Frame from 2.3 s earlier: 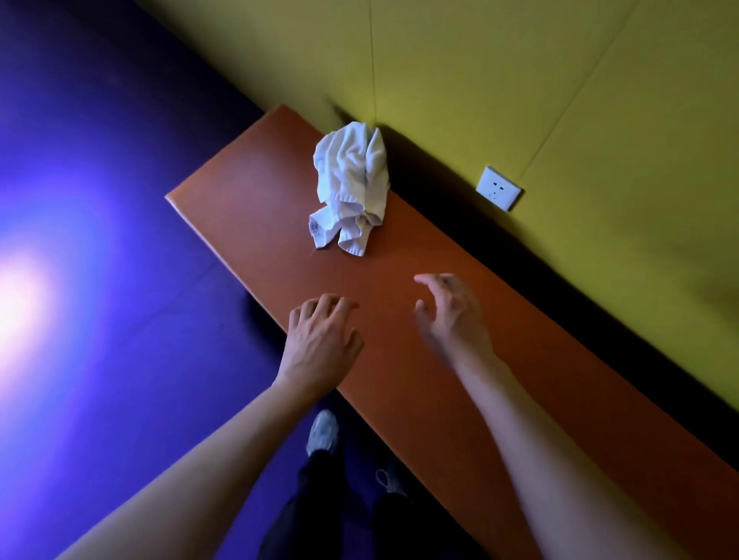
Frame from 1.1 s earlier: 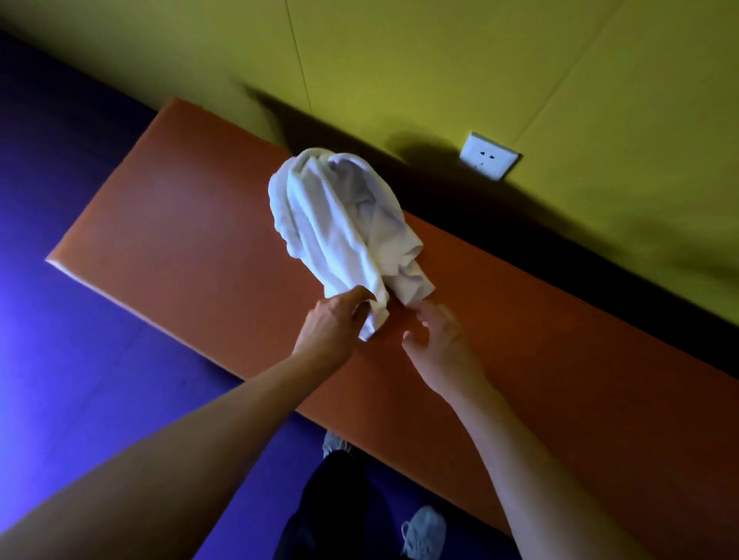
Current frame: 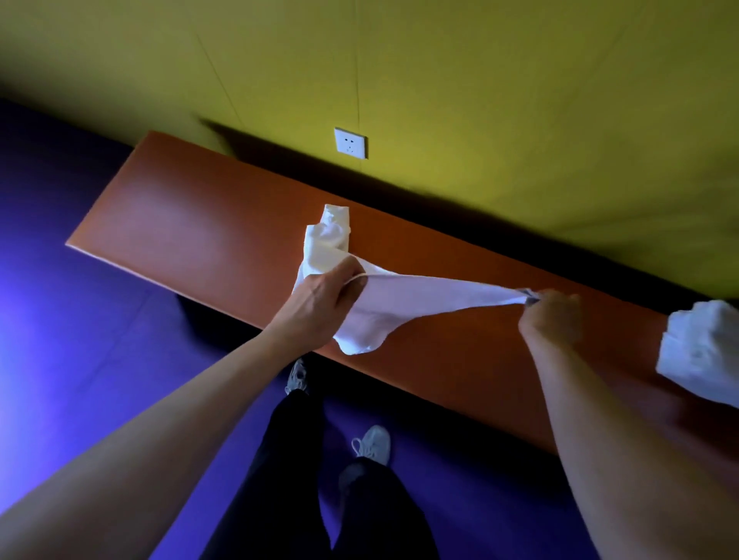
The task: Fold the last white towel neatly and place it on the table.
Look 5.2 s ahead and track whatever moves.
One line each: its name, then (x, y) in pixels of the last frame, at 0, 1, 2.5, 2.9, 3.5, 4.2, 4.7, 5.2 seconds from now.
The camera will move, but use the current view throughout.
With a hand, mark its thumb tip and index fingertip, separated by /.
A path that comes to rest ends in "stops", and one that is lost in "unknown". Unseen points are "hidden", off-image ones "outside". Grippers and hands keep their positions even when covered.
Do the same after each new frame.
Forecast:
white embossed towel: (375, 298) (405, 301) (389, 304) (399, 299) (408, 295) (416, 296) (439, 298) (470, 317)
left hand: (361, 278)/(353, 284) (429, 226)/(422, 230) (216, 192)/(214, 197) unknown
right hand: (534, 300)/(540, 300) (427, 276)/(444, 285) (613, 312)/(608, 311) unknown

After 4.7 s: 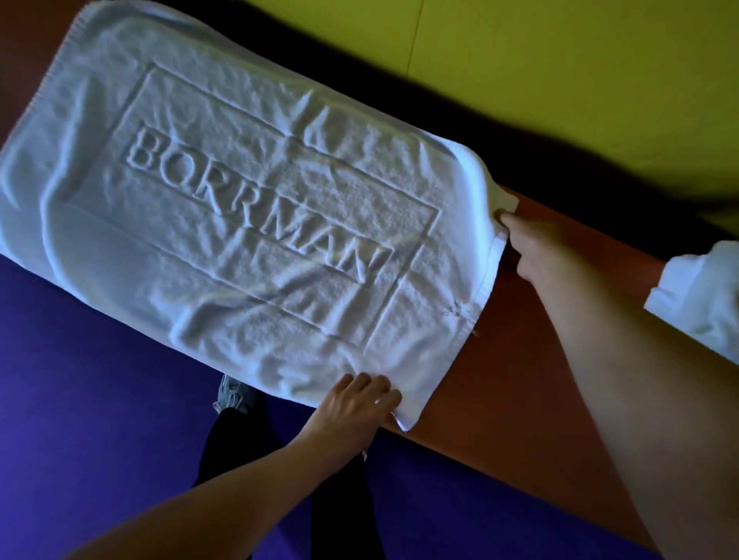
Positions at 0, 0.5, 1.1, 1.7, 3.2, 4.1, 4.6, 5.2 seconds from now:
white embossed towel: (256, 208) (304, 247) (220, 224) (107, 193) (200, 252) (139, 196) (219, 178) (230, 178)
left hand: (369, 425)/(386, 410) (455, 472)/(422, 450) (124, 342)/(127, 383) outside (57, 371)/(71, 368) outside (94, 49)/(92, 57) (195, 206)/(203, 153)
right hand: (495, 212)/(497, 225) (602, 247)/(608, 247) (431, 79)/(424, 80) outside (291, 391)/(313, 380) (300, 209)/(320, 207) (359, 127)/(363, 131) (302, 151)/(319, 115)

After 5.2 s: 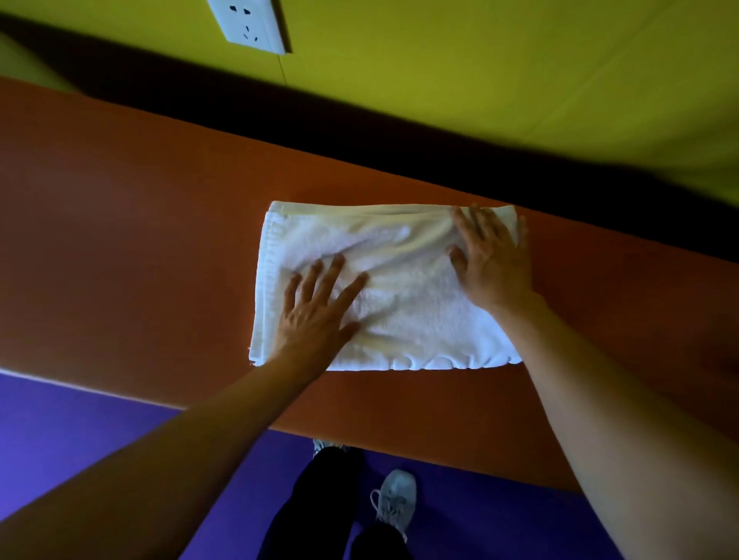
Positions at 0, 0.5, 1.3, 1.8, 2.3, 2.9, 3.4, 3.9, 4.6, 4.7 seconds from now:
white embossed towel: (387, 286) (402, 304) (424, 340) (461, 423) (445, 385) (426, 362) (512, 420) outside outside outside
left hand: (361, 323)/(361, 271) (369, 302)/(412, 265) (382, 483)/(413, 433) (405, 505)/(395, 488) (366, 352)/(357, 348) (368, 373)/(342, 360) (453, 408)/(435, 404) outside/(733, 511) outside outside
right hand: (452, 246)/(460, 207) (483, 339)/(515, 329) (499, 412)/(508, 414) (573, 474)/(550, 478) (523, 350)/(521, 343) (478, 370)/(507, 363) (577, 431)/(581, 421) outside outside outside

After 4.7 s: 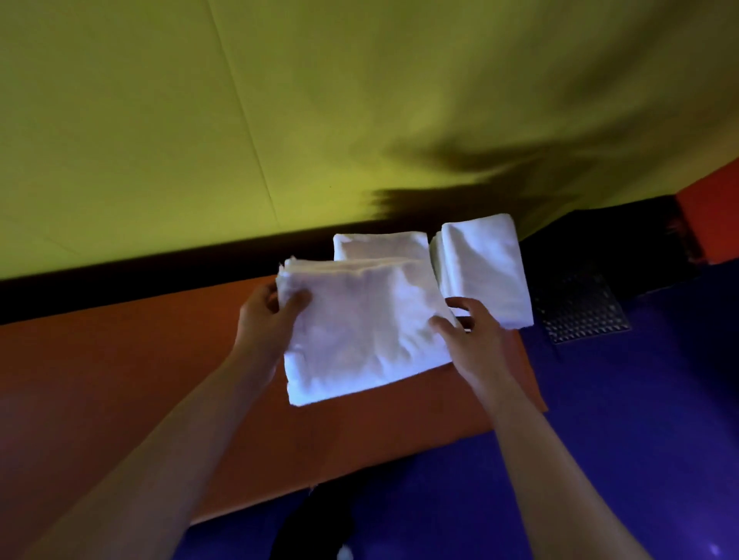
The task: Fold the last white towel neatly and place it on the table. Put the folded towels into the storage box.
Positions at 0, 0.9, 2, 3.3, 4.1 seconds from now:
white embossed towel: (364, 327) (369, 285) (313, 292) stops
stack of folded white towels: (485, 269) (485, 269) (485, 288) (489, 281) (491, 276)
left hand: (309, 295)/(300, 293) (370, 299)/(366, 270) (497, 303)/(476, 275) (504, 298)/(499, 273) (515, 301)/(503, 271)
right hand: (431, 317)/(443, 302) (407, 293)/(410, 268) (525, 286)/(526, 258) (517, 294)/(520, 262) (517, 298)/(520, 263)

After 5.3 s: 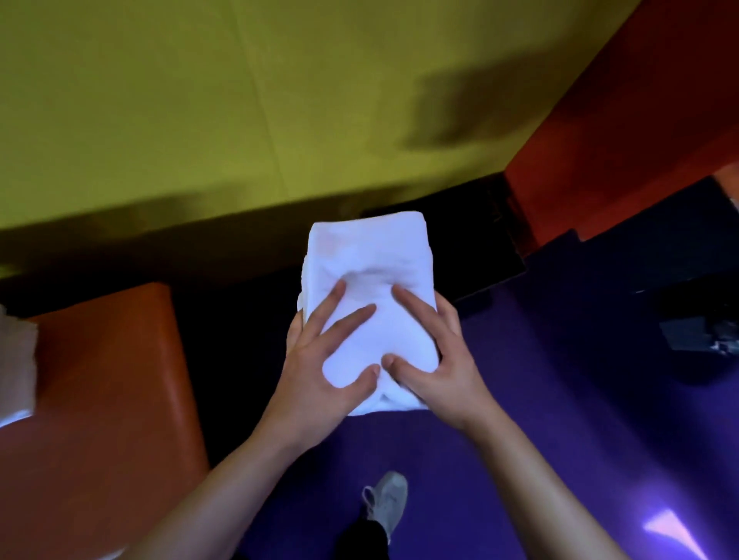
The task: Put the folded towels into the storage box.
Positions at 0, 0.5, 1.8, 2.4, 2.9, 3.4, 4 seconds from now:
stack of folded white towels: (369, 309) (476, 249) (459, 251) stops
left hand: (378, 366)/(375, 307) (492, 286)/(483, 243) (467, 267)/(462, 247) (472, 259)/(466, 241) (489, 267)/(475, 244) (341, 376)/(315, 341) outside
right hand: (387, 362)/(398, 295) (495, 284)/(495, 236) (468, 264)/(465, 239) (484, 254)/(482, 232) (500, 254)/(491, 225) (374, 331)/(356, 289) (53, 430)/(22, 386)

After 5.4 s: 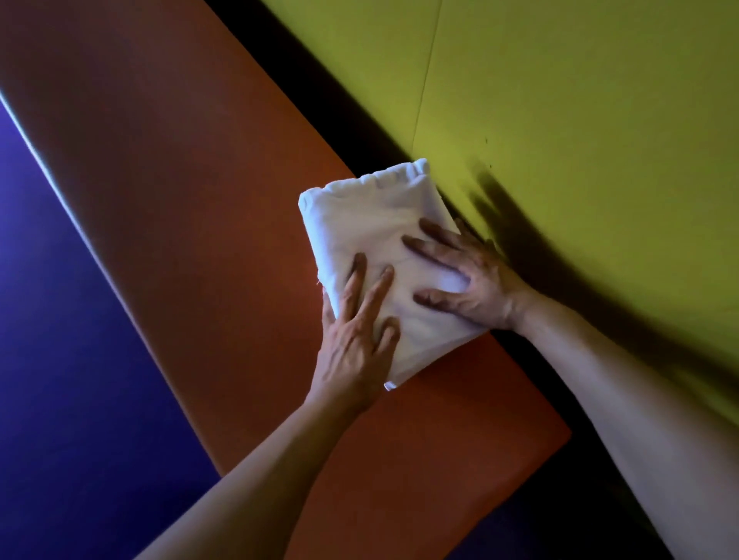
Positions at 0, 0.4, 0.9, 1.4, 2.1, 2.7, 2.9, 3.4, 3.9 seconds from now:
white embossed towel: (387, 268) (394, 265) (382, 404) (393, 488) outside outside outside outside outside
stack of folded white towels: (387, 281) (394, 277) (381, 412) (389, 498) outside outside outside outside outside
left hand: (395, 318)/(390, 266) (412, 311)/(390, 258) (366, 479)/(369, 396) outside/(392, 496) outside outside outside outside outside
right hand: (417, 295)/(407, 238) (419, 295)/(414, 234) (388, 470)/(416, 392) (388, 554)/(439, 488) outside outside outside outside outside

